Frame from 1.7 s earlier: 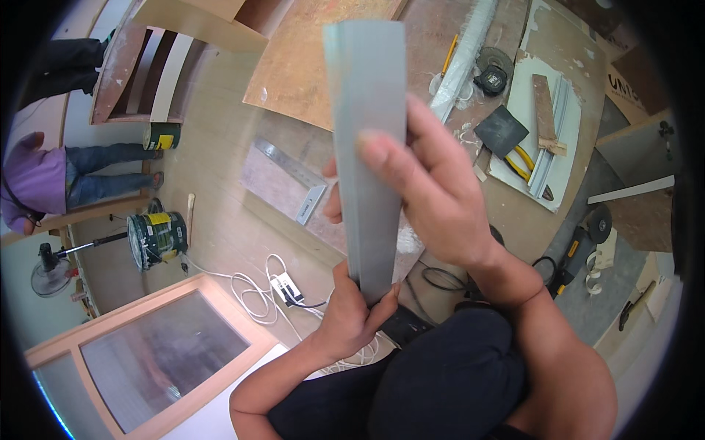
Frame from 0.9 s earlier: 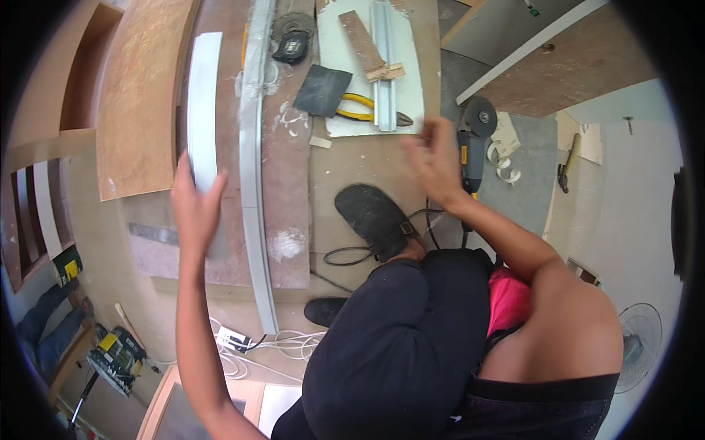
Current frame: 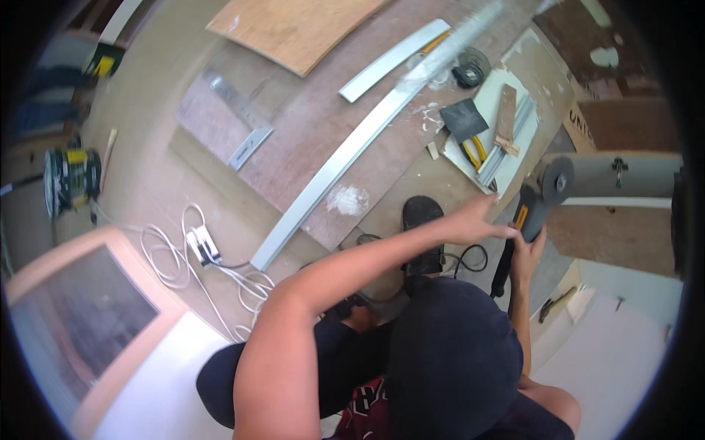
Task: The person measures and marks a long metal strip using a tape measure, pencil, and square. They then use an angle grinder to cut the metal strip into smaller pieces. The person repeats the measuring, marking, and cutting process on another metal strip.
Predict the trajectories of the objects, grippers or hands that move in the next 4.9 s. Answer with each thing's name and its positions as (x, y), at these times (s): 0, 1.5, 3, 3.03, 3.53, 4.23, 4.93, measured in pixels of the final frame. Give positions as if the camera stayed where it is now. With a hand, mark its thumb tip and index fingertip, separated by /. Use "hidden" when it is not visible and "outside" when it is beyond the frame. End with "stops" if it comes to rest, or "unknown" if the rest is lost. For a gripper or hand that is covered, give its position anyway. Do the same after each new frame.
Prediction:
angle grinder: (533, 211) (441, 66) (372, 201) (366, 202) (339, 194) stops
long aluminum strip, partly plastic-wrapped: (380, 117) (380, 117) (384, 119) (384, 120) (374, 140) stops
left hand: (510, 232)/(497, 193) (490, 94)/(480, 83) (308, 186)/(308, 187) stops
right hand: (513, 226)/(529, 216) (459, 153)/(457, 149) (396, 177)/(400, 151) (391, 178)/(397, 152) (369, 176)/(375, 149) (370, 173)/(375, 155) (367, 175)/(373, 156)

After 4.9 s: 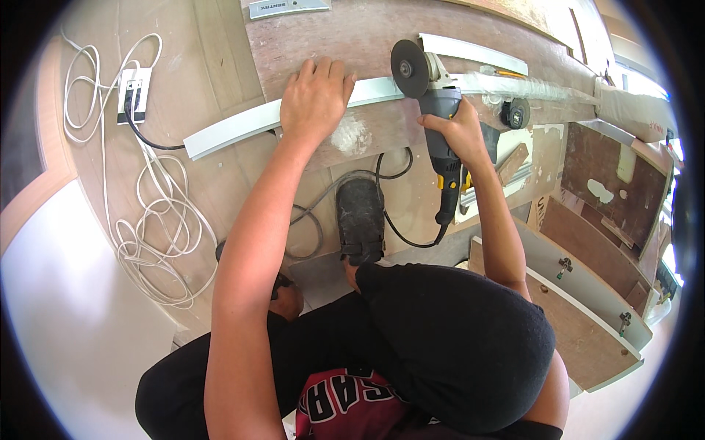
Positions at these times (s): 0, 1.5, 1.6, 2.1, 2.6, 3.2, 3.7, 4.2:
angle grinder: (441, 114) (439, 114) (439, 114) (439, 122) (441, 132) (440, 124) (437, 120) (441, 138)
right hand: (423, 119)/(434, 106) (420, 121)/(431, 107) (420, 122)/(431, 108) (422, 131)/(432, 118) (422, 139)/(435, 126) (422, 134)/(432, 121) (421, 130)/(431, 119) (424, 146)/(437, 131)

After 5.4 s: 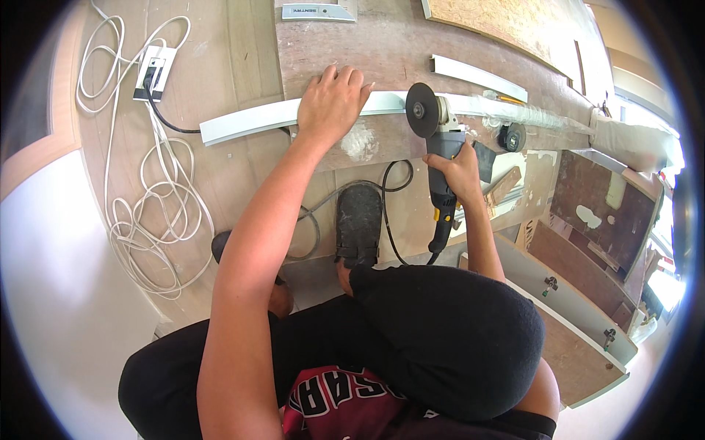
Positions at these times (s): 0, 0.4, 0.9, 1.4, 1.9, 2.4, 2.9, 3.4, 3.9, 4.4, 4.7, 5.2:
angle grinder: (444, 150) (443, 133) (442, 132) (443, 147) (443, 145) (444, 132) (444, 137) (443, 150) (445, 138) (443, 153) stops
left hand: (371, 87)/(352, 87) (368, 88)/(353, 87) (368, 88)/(353, 86) (369, 87)/(352, 87) (370, 88)/(352, 87) (372, 108)/(362, 91) (368, 115)/(364, 91) stops
right hand: (428, 155)/(441, 145) (429, 141)/(438, 131) (427, 140)/(437, 129) (427, 155)/(439, 144) (428, 153)/(438, 142) (429, 140)/(439, 130) (428, 144)/(438, 135) (428, 158)/(440, 145) (429, 147)/(439, 136) (428, 160)/(440, 148) stops

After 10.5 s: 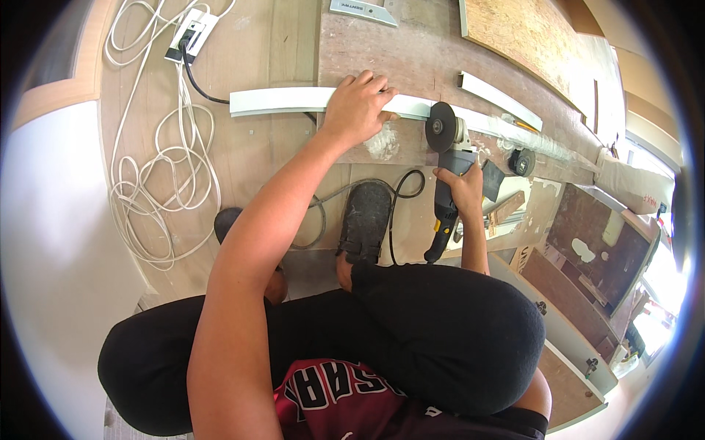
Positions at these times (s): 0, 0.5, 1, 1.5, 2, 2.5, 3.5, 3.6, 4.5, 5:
angle grinder: (454, 166) (451, 169) (452, 166) (453, 163) (452, 167) (452, 167) (529, 189) (535, 189) (503, 170) (498, 166)
long aluminum strip, partly plastic-wrapped: (421, 108) (420, 107) (420, 107) (419, 107) (420, 108) (445, 111) (491, 120) (493, 120) (477, 108) (477, 101)
right hand: (438, 170)/(448, 160) (437, 173)/(445, 166) (437, 171)/(446, 163) (436, 170)/(444, 164) (436, 171)/(445, 161) (437, 171)/(445, 161) (523, 188)/(524, 180) (529, 186)/(531, 178) (490, 168)/(499, 158) (484, 164)/(495, 156)

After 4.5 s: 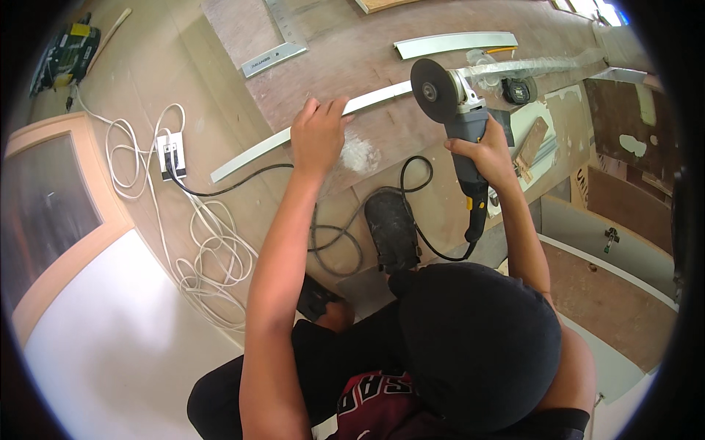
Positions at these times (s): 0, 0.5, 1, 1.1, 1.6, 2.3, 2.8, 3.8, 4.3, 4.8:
angle grinder: (467, 134) (460, 132) (448, 131) (445, 129) (439, 127) (437, 127) (437, 127) (430, 117) (424, 108) (422, 107)
long aluminum strip, partly plastic-wrapped: (402, 88) (399, 80) (387, 75) (382, 79) (375, 84) (372, 86) (372, 87) (364, 91) stops
left hand: (350, 117)/(344, 104) (351, 114)/(346, 98) (340, 111)/(335, 93) (339, 112)/(334, 93) (336, 114)/(333, 95) (335, 115)/(332, 96) (335, 116)/(332, 98) (331, 118)/(327, 101) stops
right hand: (448, 142)/(459, 122) (440, 142)/(454, 122) (432, 142)/(443, 120) (429, 140)/(440, 119) (424, 138)/(435, 118) (421, 140)/(434, 119) (420, 139)/(432, 120) (413, 130)/(424, 114) (407, 122)/(418, 102) (405, 122)/(416, 99)

